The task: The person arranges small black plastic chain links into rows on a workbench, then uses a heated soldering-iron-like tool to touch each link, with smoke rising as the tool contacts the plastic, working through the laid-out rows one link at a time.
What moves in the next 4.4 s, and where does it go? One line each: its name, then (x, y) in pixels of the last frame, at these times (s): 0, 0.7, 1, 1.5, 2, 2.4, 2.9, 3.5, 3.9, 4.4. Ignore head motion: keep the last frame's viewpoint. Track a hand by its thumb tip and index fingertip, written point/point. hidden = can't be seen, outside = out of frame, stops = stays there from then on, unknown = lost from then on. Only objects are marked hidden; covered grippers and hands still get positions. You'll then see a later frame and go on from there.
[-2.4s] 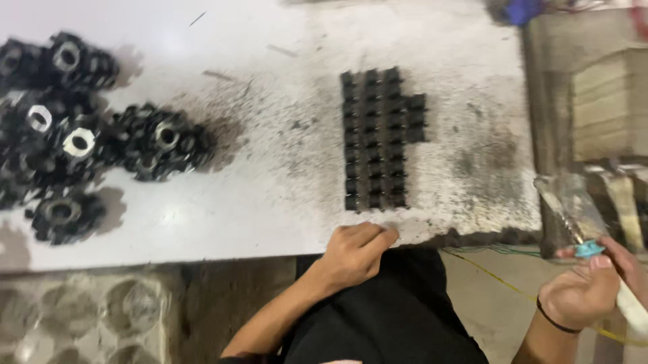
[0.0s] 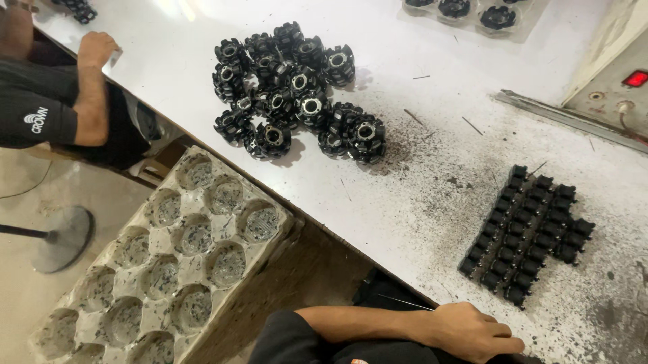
soldering iron with cream handle: hidden outside (571, 356) (575, 352) (639, 315) (616, 246) (600, 252) (594, 245) (596, 246) (585, 237)
thin solder wire: (415, 304) (411, 304) (412, 314) (414, 292) (416, 268) (418, 246) (393, 265) (390, 271) (392, 276) (398, 269)
left hand: (498, 352)/(517, 347) (496, 348)/(516, 347) (527, 355)/(531, 358) outside (543, 288)/(562, 296) (593, 145)/(604, 142) (530, 188)/(545, 186) (536, 191)/(537, 192) stops

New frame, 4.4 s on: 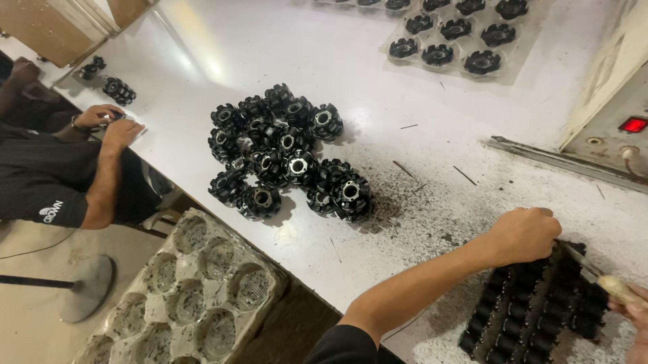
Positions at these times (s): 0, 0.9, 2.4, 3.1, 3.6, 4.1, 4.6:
soldering iron with cream handle: (614, 287) (623, 306) (623, 320) (625, 323) (621, 321) (618, 352) (614, 346)
thin solder wire: (405, 326) (398, 327) (395, 337) (397, 334) (396, 334) hidden hidden
left hand: (545, 240)/(544, 238) (544, 241)/(545, 241) (540, 254)/(540, 256) (538, 254)/(544, 255) (547, 257)/(550, 252) (529, 267)/(538, 268) (535, 270)/(540, 269)
right hand: (628, 282)/(635, 271) (637, 321)/(636, 301) (642, 334)/(637, 314) (641, 339)/(638, 321) (642, 340)/(638, 321) outside/(634, 351) outside/(629, 343)

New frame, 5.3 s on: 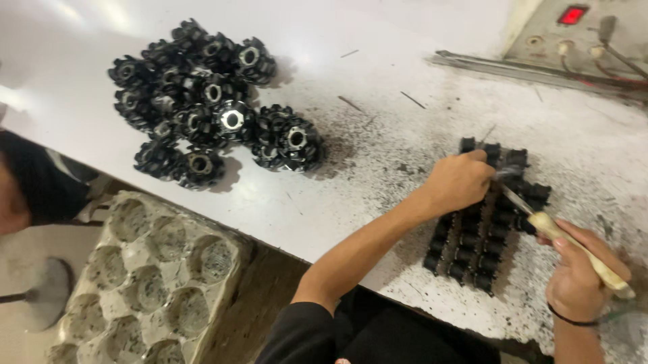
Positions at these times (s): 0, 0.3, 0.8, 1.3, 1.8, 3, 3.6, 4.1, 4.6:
soldering iron with cream handle: (552, 229) (551, 224) (549, 228) (567, 235) (538, 250) (541, 252) (535, 270) (530, 268) (529, 268)
left hand: (486, 179)/(486, 179) (483, 176)/(484, 177) (476, 178)/(478, 180) (482, 177)/(484, 175) (474, 194)/(480, 192) (475, 194)/(478, 194) (469, 210)/(471, 205) (468, 212)/(472, 211) (470, 210)/(476, 209)
right hand: (563, 244)/(559, 229) (563, 240)/(560, 223) (556, 241)/(558, 224) (575, 252)/(577, 233) (550, 264)/(550, 245) (547, 267)/(549, 247) (544, 286)/(546, 265) stops

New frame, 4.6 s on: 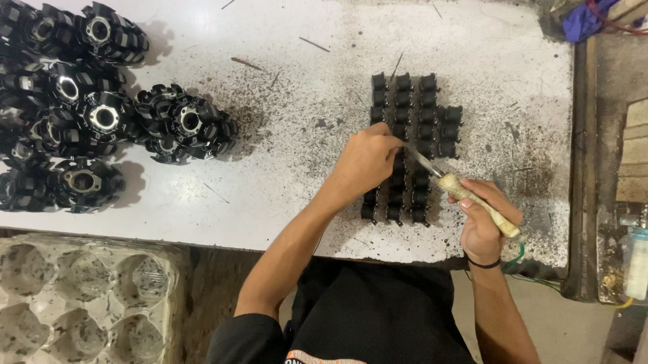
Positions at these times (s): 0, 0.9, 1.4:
soldering iron with cream handle: (457, 188) (482, 190) (459, 204)
left hand: (395, 147)/(400, 145) (389, 147)/(388, 144) (395, 164)/(397, 164)
right hand: (468, 202)/(465, 182) (492, 207)/(490, 187) (470, 218)/(468, 198)

